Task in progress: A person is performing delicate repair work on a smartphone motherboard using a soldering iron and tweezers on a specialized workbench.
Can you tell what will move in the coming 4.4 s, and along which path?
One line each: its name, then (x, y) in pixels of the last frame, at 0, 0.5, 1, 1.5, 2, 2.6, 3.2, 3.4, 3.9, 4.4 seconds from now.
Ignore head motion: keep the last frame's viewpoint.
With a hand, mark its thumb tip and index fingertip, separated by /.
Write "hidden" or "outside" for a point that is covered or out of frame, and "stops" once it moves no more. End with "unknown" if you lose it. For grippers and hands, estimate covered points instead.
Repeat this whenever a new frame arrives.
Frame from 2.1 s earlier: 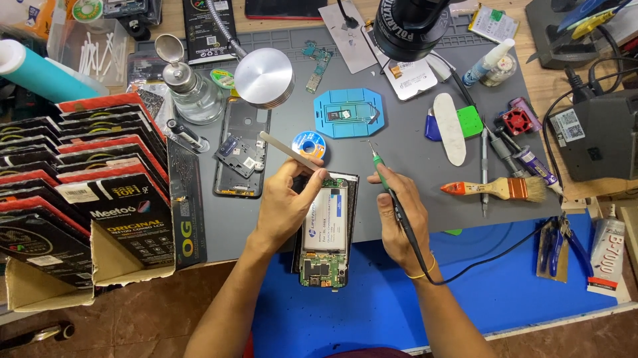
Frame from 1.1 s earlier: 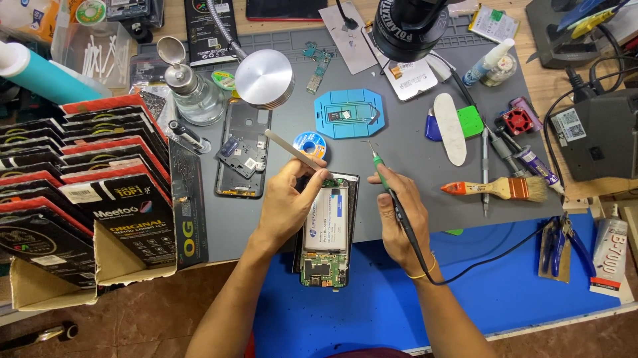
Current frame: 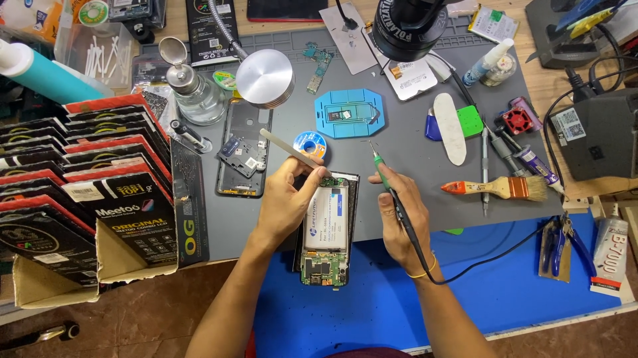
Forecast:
green and black soldering iron: (399, 207) (400, 207) (408, 203) (413, 197) (410, 190) (405, 190) stops
right hand: (386, 193)/(381, 164) (386, 193)/(381, 165) (397, 194)/(393, 176) (395, 187)/(395, 179) (394, 184)/(390, 184) (386, 182)/(380, 183) (378, 183)/(374, 185) (378, 184)/(374, 184) (378, 184)/(373, 184) (384, 183)/(378, 184)

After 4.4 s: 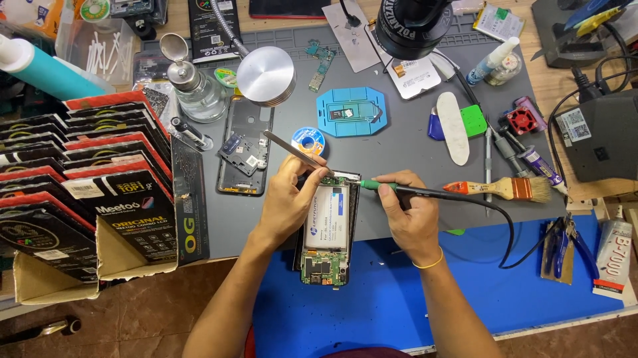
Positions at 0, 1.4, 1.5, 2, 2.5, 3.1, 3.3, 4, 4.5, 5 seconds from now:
green and black soldering iron: (407, 189) (403, 190) (404, 190) (408, 190) (408, 191) (408, 191) (408, 191) (410, 191) (427, 195) outside
metal tweezers: (297, 153) (297, 153) (297, 153) (297, 153) (297, 153) (297, 153) (297, 153) (298, 152) (290, 154) (281, 194)
left hand: (323, 169)/(325, 164) (323, 170)/(326, 165) (323, 169)/(325, 165) (323, 169)/(325, 165) (323, 169)/(325, 165) (323, 169)/(325, 165) (323, 169)/(325, 165) (323, 169)/(324, 162) (324, 168)/(321, 162) (319, 189)/(311, 178)
right hand: (386, 182)/(380, 183) (379, 184)/(375, 184) (379, 184)/(375, 184) (388, 183)/(382, 183) (388, 182)/(383, 183) (387, 181)/(383, 183) (387, 181)/(382, 182) (388, 181)/(382, 183) (400, 185)/(395, 183) outside

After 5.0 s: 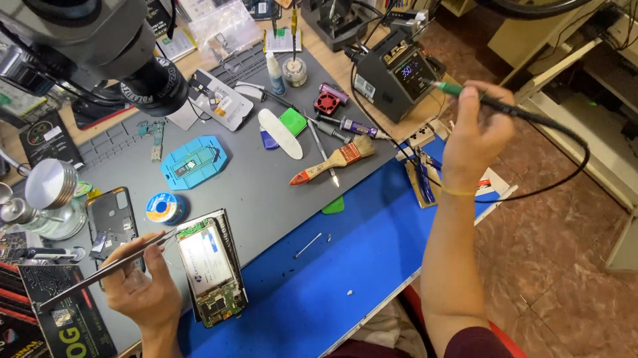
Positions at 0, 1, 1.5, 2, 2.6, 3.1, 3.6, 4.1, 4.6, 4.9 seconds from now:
green and black soldering iron: (481, 97) hidden hidden hidden hidden hidden (450, 29) hidden hidden hidden
metal tweezers: (108, 270) (194, 333) (178, 349) (154, 341) (164, 324) (203, 324) (298, 280) (304, 287) stops
left hand: (152, 246)/(137, 241) (200, 339)/(221, 334) outside outside/(175, 352) (159, 357)/(172, 352) (212, 337)/(226, 321) (294, 323)/(296, 305) outside outside outside
right hand: (463, 89)/(461, 85) (363, 171)/(358, 176) (255, 278)/(252, 240) (253, 255)/(255, 228) (323, 203)/(328, 182) (324, 248)/(326, 225) (326, 279)/(324, 270) outside (254, 344)/(227, 337) outside

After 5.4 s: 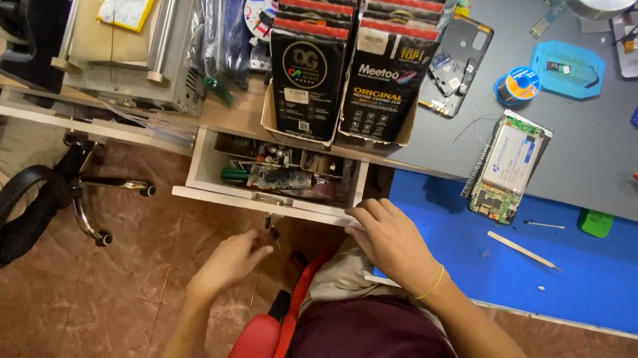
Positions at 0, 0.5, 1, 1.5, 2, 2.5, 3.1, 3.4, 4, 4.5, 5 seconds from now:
yellow and black tube: (282, 178) (280, 192) (295, 192) (221, 76) (139, 21) (139, 21) hidden hidden hidden hidden hidden
left hand: (273, 245)/(268, 246) (328, 212)/(320, 216) (298, 221)/(308, 209) (269, 213)/(264, 195) (270, 206)/(265, 191) (479, 220)/(484, 187) (515, 208)/(504, 158) (513, 184)/(499, 151) (504, 165)/(492, 146) (532, 170)/(504, 137) (542, 180)/(539, 128)
right hand: (348, 232)/(351, 219) (334, 237)/(341, 240) (315, 228)/(318, 185) (225, 131)/(239, 74) (163, 54)/outside (536, 209)/(533, 196) (568, 221)/(552, 210) (597, 215)/(581, 208) (620, 201)/(608, 193) (603, 184)/(593, 169) (591, 166)/(587, 140)

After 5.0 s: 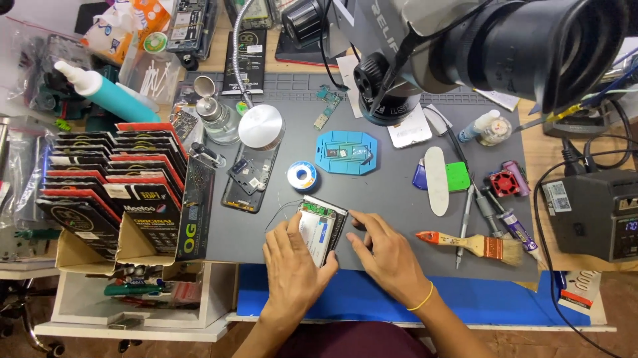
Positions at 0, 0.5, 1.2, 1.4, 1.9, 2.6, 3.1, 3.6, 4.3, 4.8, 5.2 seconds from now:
opened smartphone with exposed battery and board: (314, 239) (327, 225) (329, 229) (330, 228) (329, 225) (329, 227) (328, 223) (323, 218) (312, 213) (314, 212) (320, 214)
left hand: (332, 251)/(299, 213) (339, 247)/(330, 203) (314, 210)/(316, 201) (322, 216)/(323, 205) (346, 224)/(351, 206) (350, 227)/(354, 210) (349, 235)/(355, 211) (336, 240)/(335, 196) (334, 240)/(344, 207) (341, 229)/(348, 205) (349, 227)/(353, 206)
right hand: (352, 237)/(350, 213) (368, 229)/(371, 208) (379, 221)/(380, 206) (374, 219)/(373, 210) (368, 211)/(370, 212) (365, 210)/(371, 215) (373, 211)/(370, 210) (371, 217)/(367, 211) (358, 217)/(361, 218) (361, 217)/(362, 218) (596, 247)/(601, 241)

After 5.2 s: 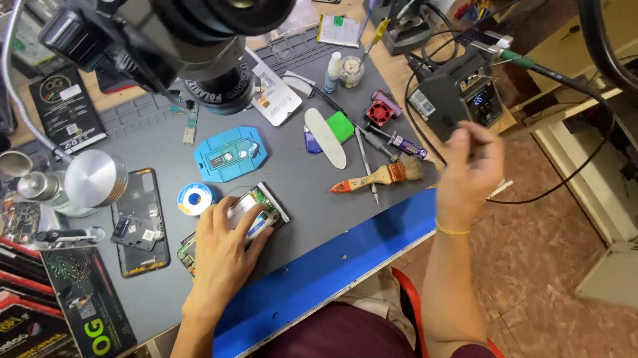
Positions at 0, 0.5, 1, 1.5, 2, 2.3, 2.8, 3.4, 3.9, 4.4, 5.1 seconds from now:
green and black soldering iron: (538, 69) (476, 114) (410, 163) (341, 214) (338, 205) (339, 205) (332, 214) (316, 215) (317, 216) (315, 221) (315, 222)
metal tweezers: hidden hidden hidden (319, 251) (312, 272) (297, 282) (203, 249) (219, 203) (218, 191) (224, 183) (225, 187)
left hand: (268, 227)/(260, 206) (266, 226)/(255, 206) (257, 257)/(259, 250) (310, 277)/(317, 252) (302, 291)/(312, 286) (298, 291)/(305, 280) (222, 251)/(217, 240) (240, 212)/(222, 195) (239, 206)/(225, 185) (240, 204)/(231, 179) (241, 205)/(232, 185)
right hand: (457, 133)/(458, 127) (522, 88)/(517, 91) unknown

